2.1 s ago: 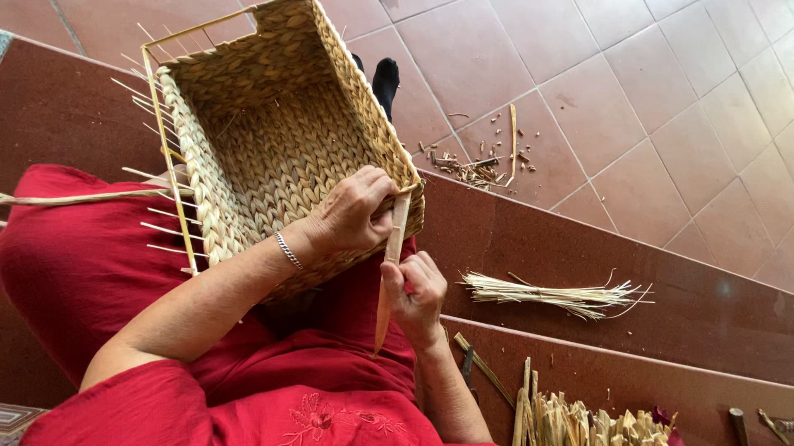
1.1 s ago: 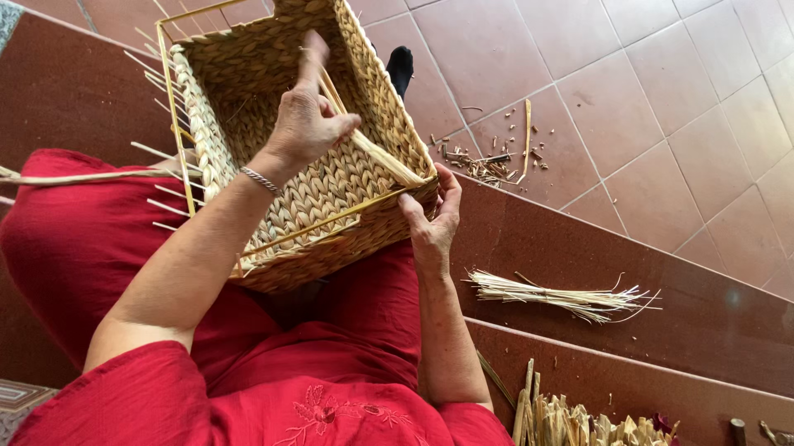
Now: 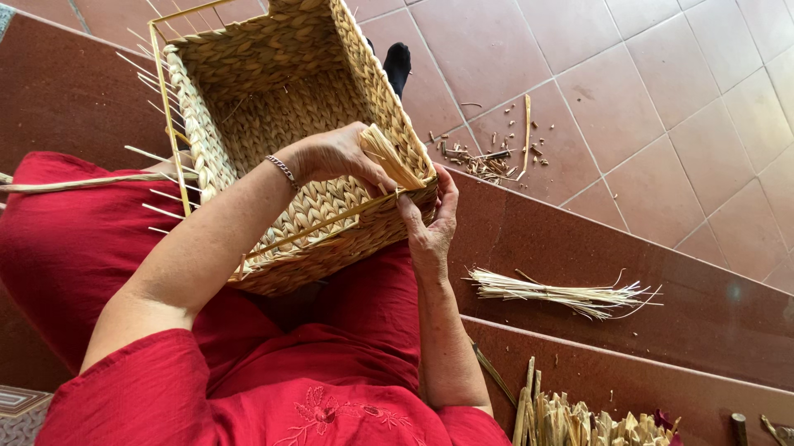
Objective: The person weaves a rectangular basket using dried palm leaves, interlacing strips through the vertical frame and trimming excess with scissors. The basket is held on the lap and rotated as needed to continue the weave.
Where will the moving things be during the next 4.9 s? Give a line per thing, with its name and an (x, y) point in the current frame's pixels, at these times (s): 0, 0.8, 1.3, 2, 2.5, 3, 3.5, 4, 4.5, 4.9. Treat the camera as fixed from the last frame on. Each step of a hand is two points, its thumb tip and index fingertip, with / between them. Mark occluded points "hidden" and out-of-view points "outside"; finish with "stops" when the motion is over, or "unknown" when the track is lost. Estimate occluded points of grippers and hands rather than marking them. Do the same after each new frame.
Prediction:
dried palm leaf strip: (387, 156) (379, 167) (390, 192) (393, 243) (376, 252) (384, 257) (327, 139) (350, 139) (363, 149) (374, 164)
left hand: (400, 185)/(412, 166) (402, 185)/(420, 172) (389, 212)/(406, 141) (396, 198)/(406, 178) (397, 191)/(379, 193) (402, 191)/(389, 190) (383, 173)/(389, 191) (343, 108)/(258, 28) (344, 123)/(325, 124) (383, 176)/(390, 169)
right hand: (403, 198)/(435, 166) (398, 201)/(422, 190) (414, 211)/(412, 211) (385, 312)/(387, 311) (374, 237)/(378, 249) (383, 248)/(385, 264) (419, 196)/(449, 170) (388, 201)/(452, 160) stops

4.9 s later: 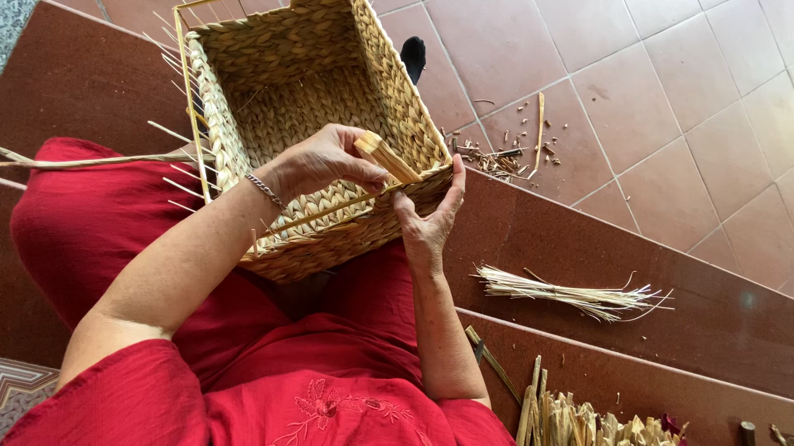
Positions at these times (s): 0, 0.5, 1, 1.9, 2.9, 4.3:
rectangular woven basket: (311, 129) (310, 129) (333, 136) (318, 132) (315, 120) (311, 128)
dried palm leaf strip: (387, 156) (390, 163) (409, 155) (398, 166) (390, 232) (365, 135)
left hand: (396, 168)/(402, 161) (398, 182)/(397, 172) (421, 178)/(419, 169) (405, 169)/(407, 170) (390, 184)/(407, 158) (391, 158)/(399, 161)
right hand: (399, 195)/(461, 158) (392, 194)/(460, 158) (413, 185)/(472, 152) (410, 206)/(411, 207) (383, 225)/(385, 240) (400, 187)/(445, 149)

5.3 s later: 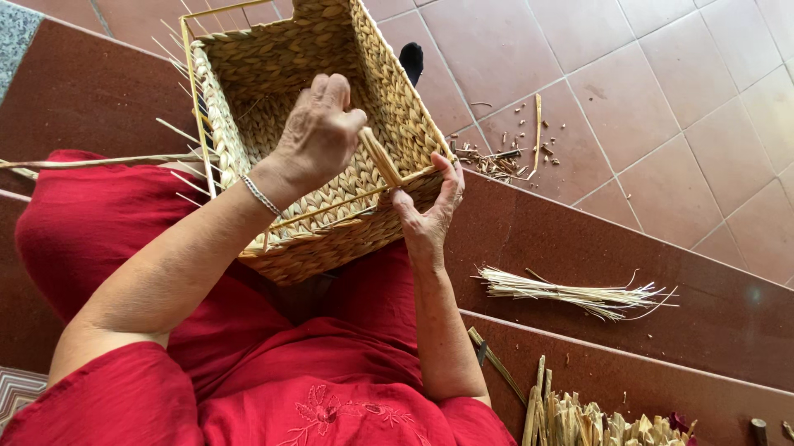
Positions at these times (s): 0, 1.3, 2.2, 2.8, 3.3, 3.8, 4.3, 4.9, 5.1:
rectangular woven basket: (314, 131) (312, 134) (313, 134) (312, 130) (309, 137) (320, 131) (326, 125) (344, 134) (346, 133)
dried palm leaf strip: (378, 155) (382, 163) (389, 164) (387, 168) (388, 210) (393, 214) (409, 204) (402, 223) (404, 221)
left hand: (367, 117)/(358, 126) (406, 186)/(425, 169) (410, 187)/(415, 178) (409, 184)/(421, 167) (381, 199)/(409, 157) (407, 165)/(419, 154) (441, 158)/(425, 157) (452, 156)/(432, 146) (442, 167)/(431, 148)
right hand: (399, 192)/(436, 155) (396, 190)/(443, 154) (396, 188)/(442, 167) (404, 200)/(407, 201) (399, 240)/(403, 241) (389, 270)/(393, 266) (420, 193)/(411, 200) (410, 201)/(404, 208) (412, 202)/(407, 214)

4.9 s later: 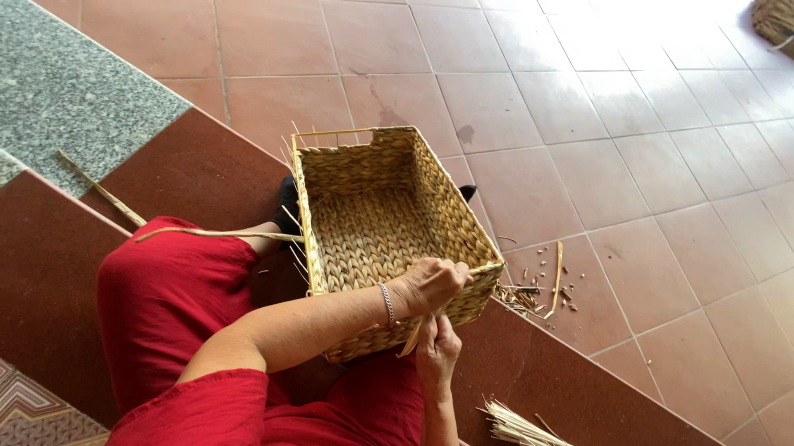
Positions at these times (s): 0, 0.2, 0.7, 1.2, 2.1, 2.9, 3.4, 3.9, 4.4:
dried palm leaf strip: (417, 332) (419, 331) (443, 301) (437, 270) (447, 281) (432, 315) (426, 302) (409, 287) (419, 284)
left hand: (477, 280)/(461, 267) (466, 288)/(459, 269) (457, 296)/(458, 279) (437, 264)/(446, 253) (465, 286)/(447, 284) (459, 278)/(446, 284) (419, 313)/(442, 283) (402, 284)/(407, 290) (406, 287)/(411, 295)
right hand: (429, 312)/(421, 318) (430, 314)/(423, 324) (438, 304)/(436, 312) (458, 291)/(451, 293) (450, 291)/(445, 285) (444, 296)/(432, 302) (413, 315)/(415, 328) (427, 306)/(421, 313) (451, 290)/(465, 285)

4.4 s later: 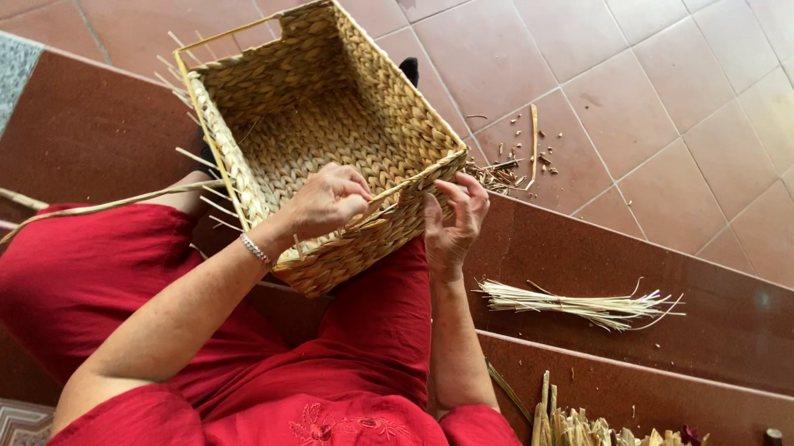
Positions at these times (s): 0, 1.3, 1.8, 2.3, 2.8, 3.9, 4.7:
dried palm leaf strip: (385, 195) (376, 198) (363, 207) (371, 207) (371, 205) (385, 211) (376, 213)
left hand: (373, 201)/(380, 208) (361, 204)/(363, 207) (356, 205)/(368, 208) (389, 226)/(373, 216) (361, 213)/(361, 215) (368, 212)/(376, 194) (361, 202)/(355, 209)
right hand: (422, 190)/(435, 180) (390, 198)/(396, 182) (378, 189)/(387, 187) (382, 190)/(391, 188) (382, 193)/(392, 191) (427, 222)/(426, 212) (363, 222)/(373, 222)

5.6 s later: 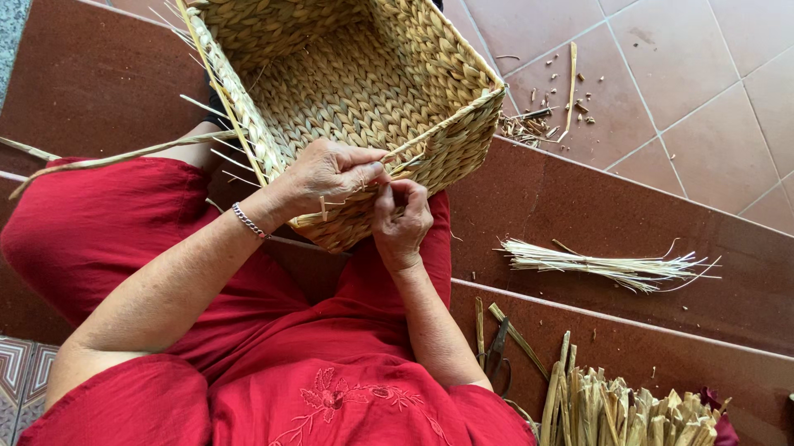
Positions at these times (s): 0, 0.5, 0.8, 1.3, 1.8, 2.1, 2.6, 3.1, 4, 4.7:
rectangular woven basket: (341, 97) (339, 99) (338, 97) (334, 91) (337, 95) (335, 94) (338, 96) (361, 96) (370, 93) (368, 93)
left hand: (386, 169)/(394, 155) (386, 166)/(396, 159) (379, 169)/(393, 162) (376, 159)/(387, 164) (374, 164)/(379, 173) (370, 169)/(377, 173) (376, 178)/(376, 171) (406, 169)/(402, 158) (401, 172)/(396, 170) (404, 171)/(405, 162)
right hand: (386, 173)/(396, 174) (388, 167)/(404, 168) (387, 166)/(404, 169) (379, 162)/(398, 167) (383, 165)/(397, 171) (380, 170)/(397, 176) (387, 179)/(396, 178) (397, 179)/(400, 172) (401, 165)/(407, 163) (402, 159)/(410, 160)

